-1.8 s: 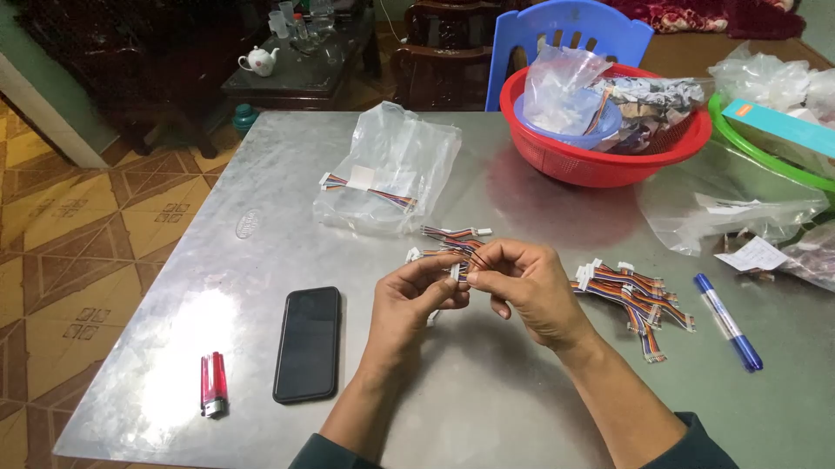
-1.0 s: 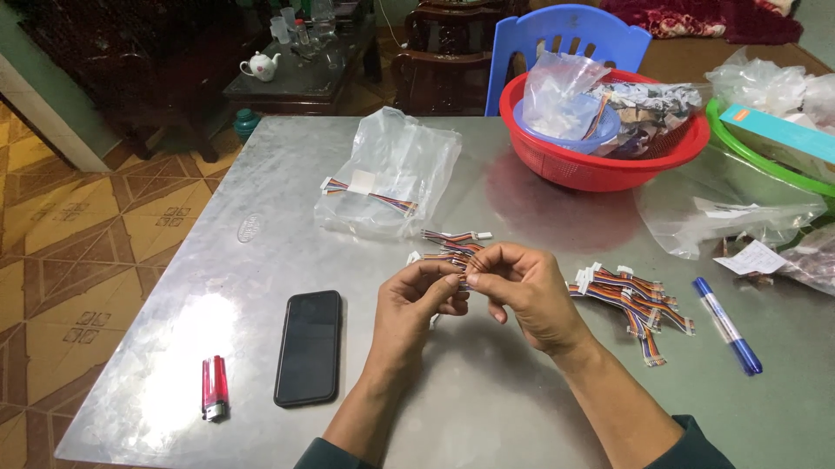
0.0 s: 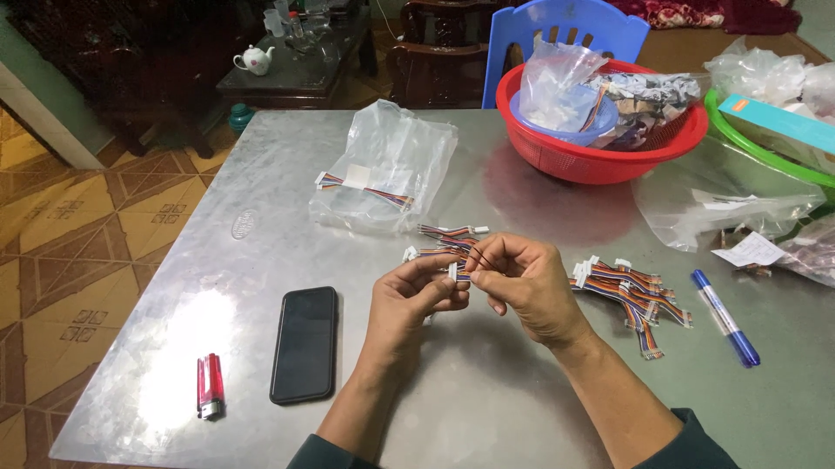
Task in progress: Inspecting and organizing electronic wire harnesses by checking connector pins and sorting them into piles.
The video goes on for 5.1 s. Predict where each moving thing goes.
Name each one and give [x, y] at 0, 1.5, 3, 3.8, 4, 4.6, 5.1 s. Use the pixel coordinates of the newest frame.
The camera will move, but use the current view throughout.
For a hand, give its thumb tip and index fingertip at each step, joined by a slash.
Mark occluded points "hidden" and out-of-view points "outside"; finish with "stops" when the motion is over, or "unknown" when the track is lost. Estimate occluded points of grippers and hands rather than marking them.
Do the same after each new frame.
left hand: [453, 284]/[454, 257] [452, 276]/[453, 259] [451, 267]/[452, 262] [454, 283]/[454, 259] stops
right hand: [469, 276]/[480, 277] [458, 276]/[463, 277] [456, 274]/[460, 270] [468, 278]/[482, 279] [468, 279]/[481, 280] [461, 276]/[471, 277] [463, 273]/[468, 272]

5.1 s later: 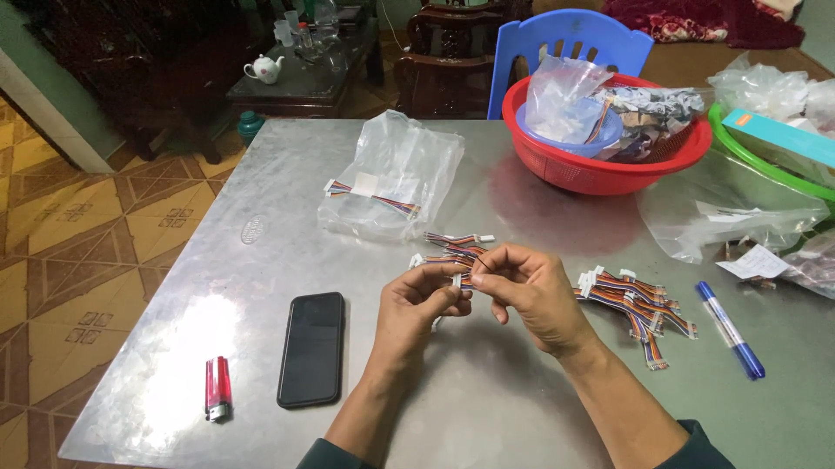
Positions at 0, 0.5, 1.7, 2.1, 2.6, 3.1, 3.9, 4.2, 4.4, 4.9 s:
right hand: [470, 280]/[475, 280] [474, 280]/[483, 283] [473, 282]/[484, 286] [470, 282]/[478, 286] [474, 269]/[477, 271] [474, 280]/[481, 280] [475, 279]/[483, 283] [473, 283]/[480, 285] [474, 283]/[475, 282] [467, 286]/[475, 297]

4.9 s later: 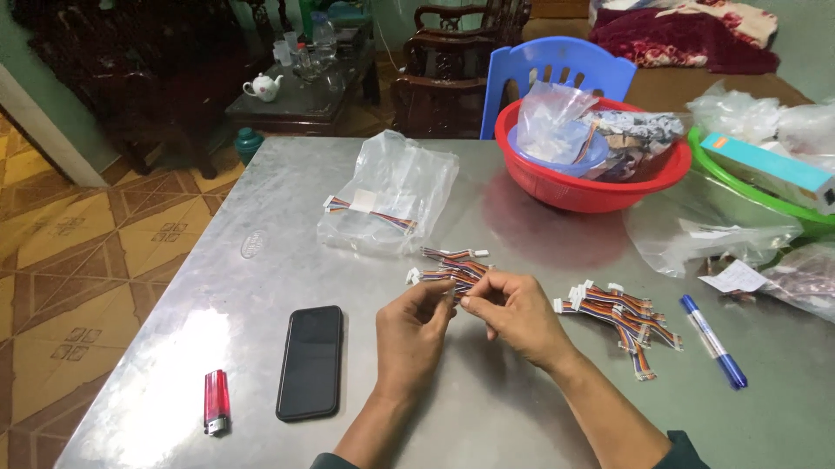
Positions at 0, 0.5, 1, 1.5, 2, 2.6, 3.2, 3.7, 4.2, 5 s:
multicolored wire harness with white connector: [462, 297] [591, 281] [587, 285] [586, 275] stops
left hand: [449, 298]/[456, 286] [428, 285]/[427, 266] [419, 282]/[420, 265] [418, 287]/[423, 269] [430, 288]/[434, 275] [466, 309]/[464, 305] [475, 318]/[472, 314] [463, 307]/[462, 302] [451, 298]/[454, 295] [460, 305]/[458, 299]
right hand: [463, 300]/[470, 311] [581, 282]/[590, 289] [582, 314]/[587, 297] [488, 296]/[488, 290] [475, 296]/[488, 291] [456, 299]/[462, 298] [460, 287]/[467, 285] [454, 293]/[458, 289] [456, 285]/[460, 284] [457, 279]/[456, 273]

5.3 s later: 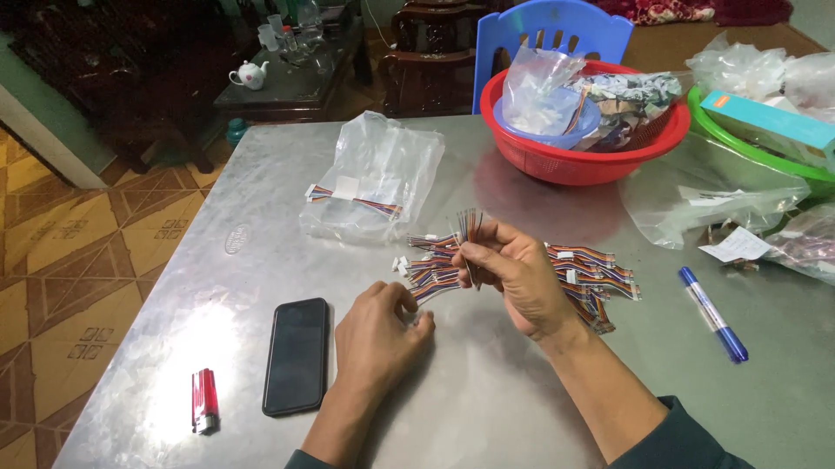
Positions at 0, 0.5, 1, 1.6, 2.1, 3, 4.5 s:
multicolored wire harness: [470, 250] [466, 250] [461, 257] [463, 259] [463, 267] [460, 273] [459, 265]
left hand: [423, 317]/[413, 318] [437, 291]/[439, 291] [431, 278]/[427, 262] [421, 274]/[424, 255] [424, 279]/[426, 253] [428, 282]/[426, 259] [432, 287]/[433, 263]
right hand: [462, 246]/[461, 243] [455, 260]/[461, 260] [449, 273]/[450, 265] [443, 272]/[445, 269] [440, 280]/[444, 275] [439, 286]/[440, 282] [445, 280]/[448, 274]

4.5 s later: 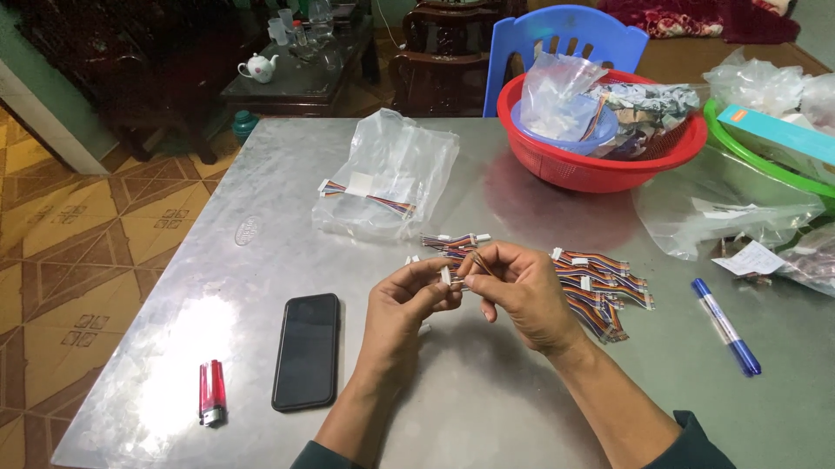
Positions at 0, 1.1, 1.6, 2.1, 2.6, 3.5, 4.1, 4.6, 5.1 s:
multicolored wire harness: [476, 266] [472, 269] [467, 271] [461, 274] [462, 270] [469, 272] [466, 272] [465, 273] [459, 273]

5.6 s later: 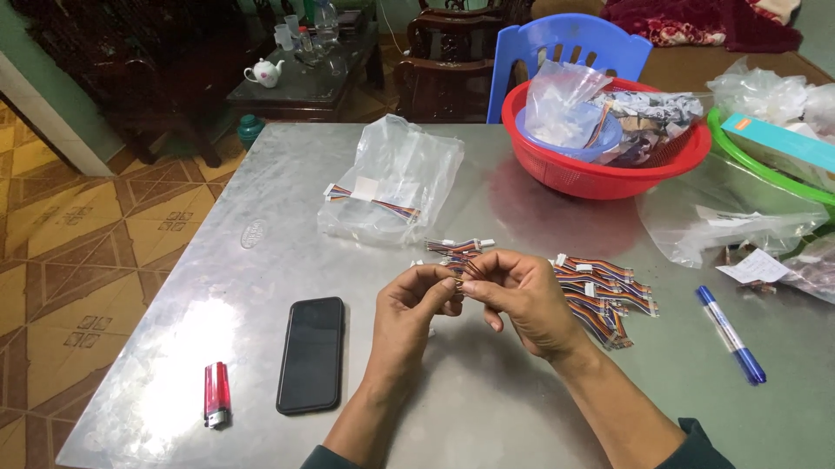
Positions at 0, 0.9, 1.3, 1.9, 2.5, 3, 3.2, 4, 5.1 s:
right hand: [459, 285]/[461, 279] [466, 288]/[477, 289] [465, 286]/[471, 288] [464, 283]/[468, 282] [465, 285]/[475, 283] [467, 289]/[481, 290] [467, 290]/[481, 291] [468, 291]/[483, 291] [458, 289]/[467, 285]

